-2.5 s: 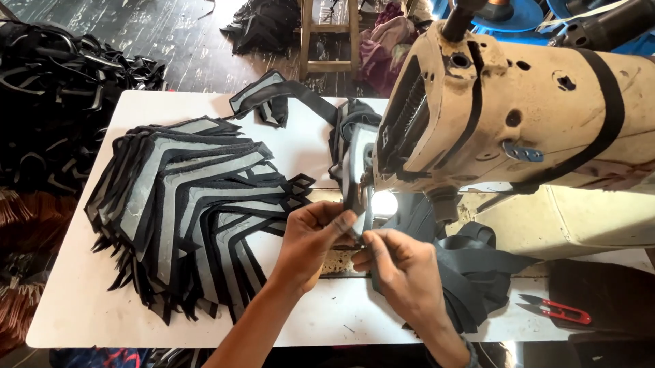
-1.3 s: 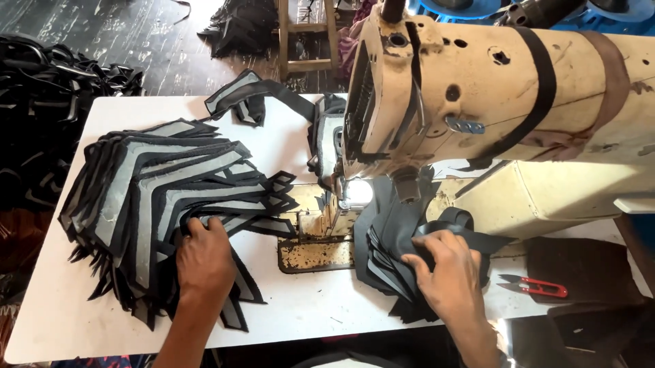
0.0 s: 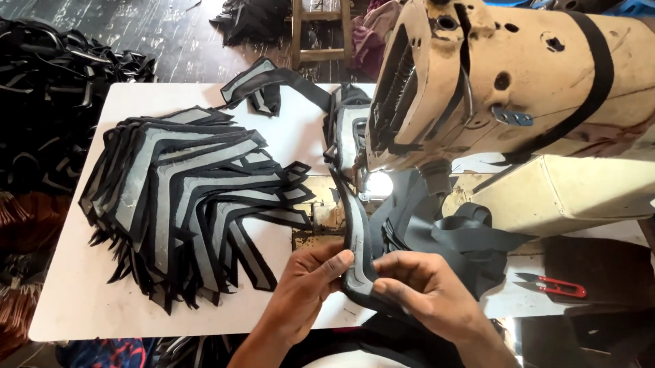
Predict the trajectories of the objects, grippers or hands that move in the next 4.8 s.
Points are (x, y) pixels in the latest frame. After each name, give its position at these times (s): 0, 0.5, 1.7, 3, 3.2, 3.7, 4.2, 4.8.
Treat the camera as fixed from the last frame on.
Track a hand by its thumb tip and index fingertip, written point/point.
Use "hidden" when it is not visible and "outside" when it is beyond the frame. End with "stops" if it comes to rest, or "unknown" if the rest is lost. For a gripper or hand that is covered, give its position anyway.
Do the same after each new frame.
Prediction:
stack of black and grey angled fabric strips: (186, 199) (186, 199) (186, 199) (186, 199) (186, 199) (186, 199) (186, 199) (217, 228)
black and grey angled fabric strip: (357, 282) (356, 299) (353, 293) (353, 164) (351, 153) (345, 132) (339, 118) (341, 130)
plain dark grey fabric strip: (375, 280) (369, 295) hidden hidden hidden hidden hidden hidden
left hand: (348, 256)/(366, 250) (353, 265)/(356, 244) (354, 196)/(358, 176) (353, 196)/(353, 176) (345, 223)/(348, 208) (345, 216)/(348, 204) (342, 173)/(339, 163) (184, 151)/(171, 151)
right hand: (380, 287)/(371, 275) (374, 305)/(368, 300) (366, 307)/(359, 301) (363, 238)/(360, 224) (360, 254)/(360, 238) (364, 242)/(357, 232) (376, 218)/(369, 219) (426, 253)/(441, 250)

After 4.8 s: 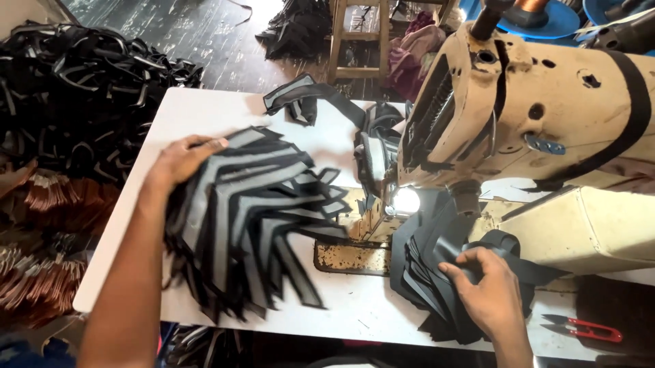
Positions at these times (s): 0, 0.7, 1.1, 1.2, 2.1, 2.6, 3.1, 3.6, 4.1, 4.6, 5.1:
black and grey angled fabric strip: hidden (239, 217) (348, 248) (366, 254) (385, 294) (374, 315) (367, 280) (377, 231) (380, 196) (375, 159) (380, 127)
plain dark grey fabric strip: (450, 252) (433, 255) (387, 251) (386, 254) hidden hidden hidden hidden hidden hidden hidden
left hand: (223, 145)/(211, 144) (257, 227)/(240, 212) (343, 235)/(350, 247) (366, 244)/(376, 246) (380, 252)/(382, 230) (389, 231)/(394, 211) (381, 202)/(383, 181) (377, 220)/(382, 204) (378, 202)/(376, 189) (370, 223)/(376, 208) (369, 217)/(370, 212)
right hand: (444, 268)/(460, 267) (443, 275)/(442, 264) (402, 269)/(395, 254) (399, 269)/(388, 254) (395, 319)/(391, 311) (378, 345)/(382, 343) (376, 306)/(376, 300) (394, 251)/(386, 242) (399, 212)/(395, 212) (382, 248)/(383, 237) (379, 243)/(370, 241)

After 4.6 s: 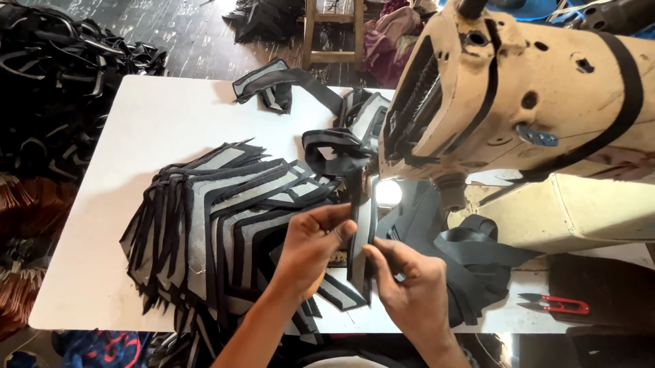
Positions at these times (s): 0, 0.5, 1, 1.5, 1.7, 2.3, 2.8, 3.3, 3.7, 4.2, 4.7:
black and grey angled fabric strip: (358, 167) (361, 131) (362, 103) (374, 101) (374, 101) (374, 101) (374, 101) (374, 101) (374, 101) (374, 101) hidden
black and grey angled fabric strip: hidden hidden hidden (215, 207) (218, 209) (348, 276) (378, 294) (371, 309) (366, 345) (350, 321) (362, 263)
plain dark grey fabric strip: hidden hidden hidden (441, 250) (445, 249) (387, 257) (394, 290) hidden hidden hidden hidden
left hand: (356, 228)/(360, 212) (354, 222)/(355, 216) (354, 170)/(356, 174) (264, 233)/(257, 202) (259, 237)/(261, 219) (349, 265)/(357, 265) (371, 277)/(375, 263) (371, 256)/(371, 234) (372, 244)/(365, 201) (364, 218)/(366, 190) (362, 227)/(365, 201)
right hand: (369, 256)/(370, 243) (366, 249)/(357, 247) (379, 213)/(371, 224) (426, 257)/(440, 248) (436, 255)/(442, 251) (399, 268)/(396, 268) (401, 292)/(392, 293) (388, 324)/(386, 317) (381, 355)/(388, 350) (367, 328)/(370, 324) (379, 273)/(374, 261)

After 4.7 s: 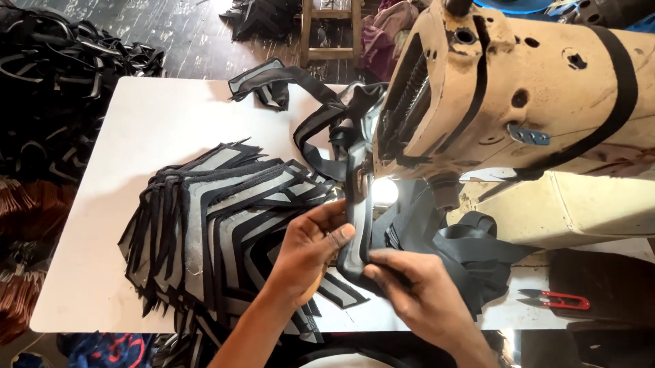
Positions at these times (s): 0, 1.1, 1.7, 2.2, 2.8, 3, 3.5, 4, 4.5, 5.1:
black and grey angled fabric strip: (353, 268) (352, 171) (345, 143) (341, 144) (346, 141) stops
black and grey angled fabric strip: hidden hidden hidden hidden (180, 185) (178, 187) (207, 215) (358, 269) (342, 338) (339, 341)
plain dark grey fabric strip: hidden hidden hidden hidden (435, 245) (430, 236) (380, 256) (373, 265) hidden hidden
left hand: (351, 232)/(355, 204) (347, 227)/(353, 211) (350, 212)/(352, 200) (343, 179)/(344, 164) (214, 203)/(206, 173) (201, 201)/(193, 177) (220, 206)/(216, 221) (358, 253)/(372, 253) (357, 245)/(359, 221) (361, 218)/(356, 204)
right hand: (370, 278)/(365, 267) (359, 259)/(354, 251) (364, 237)/(354, 238) (382, 222)/(373, 229) (435, 254)/(440, 256) (445, 254)/(441, 232) (394, 269)/(390, 263) (374, 276)/(364, 265) (352, 347)/(365, 351) (353, 357)/(364, 348)

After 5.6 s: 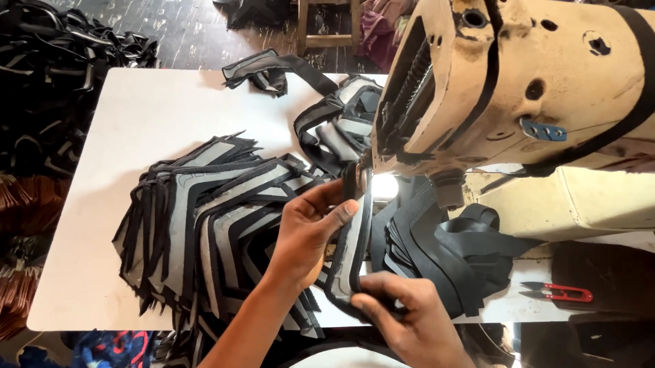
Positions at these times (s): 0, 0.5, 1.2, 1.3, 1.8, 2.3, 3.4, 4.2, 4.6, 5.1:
black and grey angled fabric strip: (342, 294) (352, 238) (343, 169) (345, 159) (340, 112) (335, 72) (337, 119) stops
black and grey angled fabric strip: hidden hidden hidden hidden hidden hidden (189, 212) (362, 279) (357, 304) (364, 324)
plain dark grey fabric strip: hidden hidden hidden hidden hidden hidden (455, 239) (379, 274) (375, 298) hidden
left hand: (354, 211)/(354, 185) (347, 226)/(354, 213) (348, 205)/(350, 183) (346, 217)/(348, 191) (345, 222)/(349, 203) (354, 174)/(357, 166) (221, 218)/(216, 194) (358, 253)/(365, 245) (360, 275)/(365, 254) (360, 251)/(356, 226)
right hand: (356, 304)/(357, 294) (376, 248)/(365, 236) (359, 236)/(355, 227) (354, 246)/(351, 238) (352, 244)/(354, 246) (363, 206)/(362, 220) (474, 257)/(469, 237) (379, 291)/(377, 282) (377, 314)/(374, 306) (375, 342)/(376, 332)

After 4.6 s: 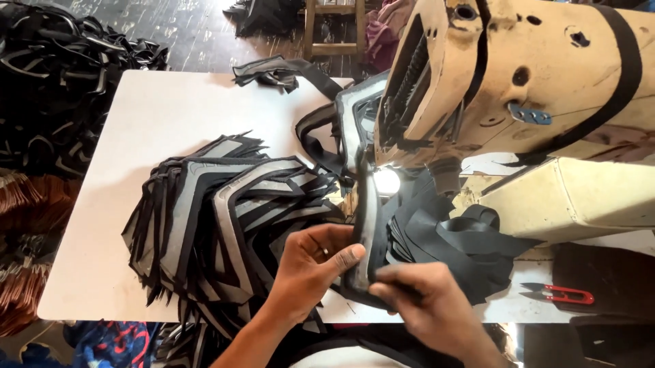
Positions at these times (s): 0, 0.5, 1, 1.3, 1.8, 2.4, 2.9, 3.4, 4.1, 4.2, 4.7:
black and grey angled fabric strip: (357, 285) (364, 304) (343, 312) (347, 277) (362, 224) (360, 166) (357, 123) (359, 80) (353, 74) stops
black and grey angled fabric strip: (221, 196) (221, 196) (221, 196) (221, 196) (221, 196) (221, 196) (221, 196) (221, 196) (215, 181) (214, 183) (267, 245)
plain dark grey fabric strip: hidden hidden hidden hidden hidden hidden hidden hidden (441, 230) (433, 229) (440, 213)
left hand: (361, 255)/(366, 237) (361, 230)/(358, 207) (358, 205)/(363, 185) (358, 185)/(353, 151) (354, 212)/(359, 194) (359, 179)/(354, 148) (344, 224)/(350, 204) (360, 176)/(356, 162) (235, 190)/(233, 165) (242, 196)/(236, 166) (287, 201)/(304, 183)
right hand: (376, 294)/(374, 287) (374, 322)/(376, 313) (360, 325)/(366, 316) (363, 288)/(365, 282) (378, 234)/(372, 225) (372, 209)/(371, 199) (359, 245)/(351, 243) (372, 194)/(361, 205) (436, 240)/(447, 235) (439, 242)/(443, 235) (473, 250)/(453, 214)

